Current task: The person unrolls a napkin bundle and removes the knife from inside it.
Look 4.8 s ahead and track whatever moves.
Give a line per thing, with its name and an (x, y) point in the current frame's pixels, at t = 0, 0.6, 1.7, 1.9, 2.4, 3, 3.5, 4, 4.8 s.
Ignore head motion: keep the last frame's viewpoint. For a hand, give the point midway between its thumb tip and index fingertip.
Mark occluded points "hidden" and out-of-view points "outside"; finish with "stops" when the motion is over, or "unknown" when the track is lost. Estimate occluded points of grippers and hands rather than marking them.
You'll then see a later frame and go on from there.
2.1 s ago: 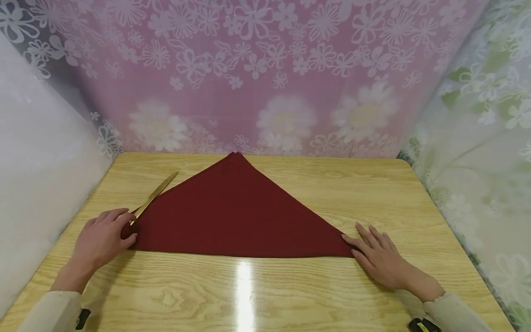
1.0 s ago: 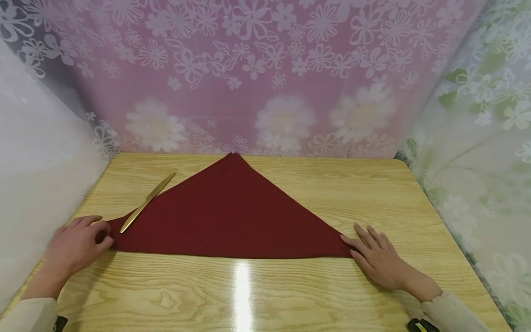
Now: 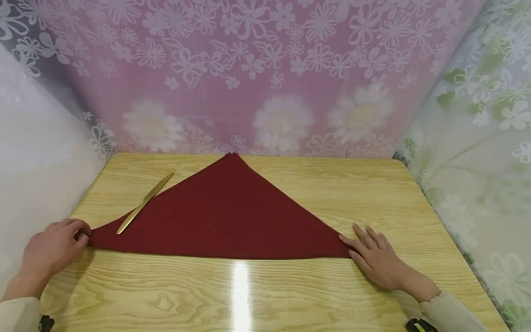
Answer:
left hand: (95, 237) (91, 239) (102, 228) (110, 223) (126, 217) (138, 216) stops

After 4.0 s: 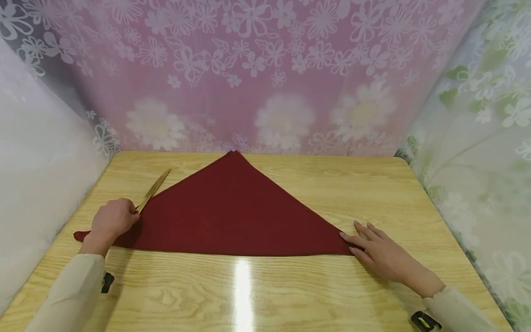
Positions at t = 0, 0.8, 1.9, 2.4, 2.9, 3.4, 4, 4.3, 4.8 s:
gold table knife: (146, 199) (146, 199) (147, 199) (151, 197) (182, 185) (212, 179) (243, 177) (258, 174) (281, 176)
left hand: (144, 218) (143, 217) (146, 215) (151, 213) (183, 197) (211, 188) (241, 184) (255, 180) (280, 179)

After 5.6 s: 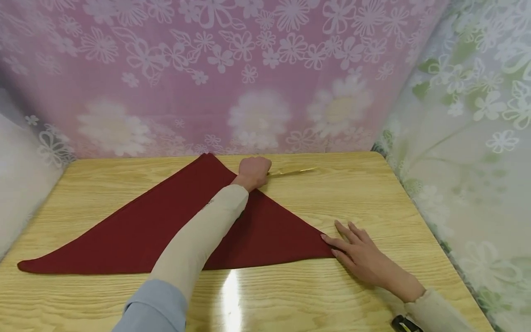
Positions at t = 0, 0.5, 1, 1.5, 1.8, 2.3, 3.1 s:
left hand: (270, 176) (272, 174) (271, 174) (270, 173) (269, 172) (257, 170) unknown

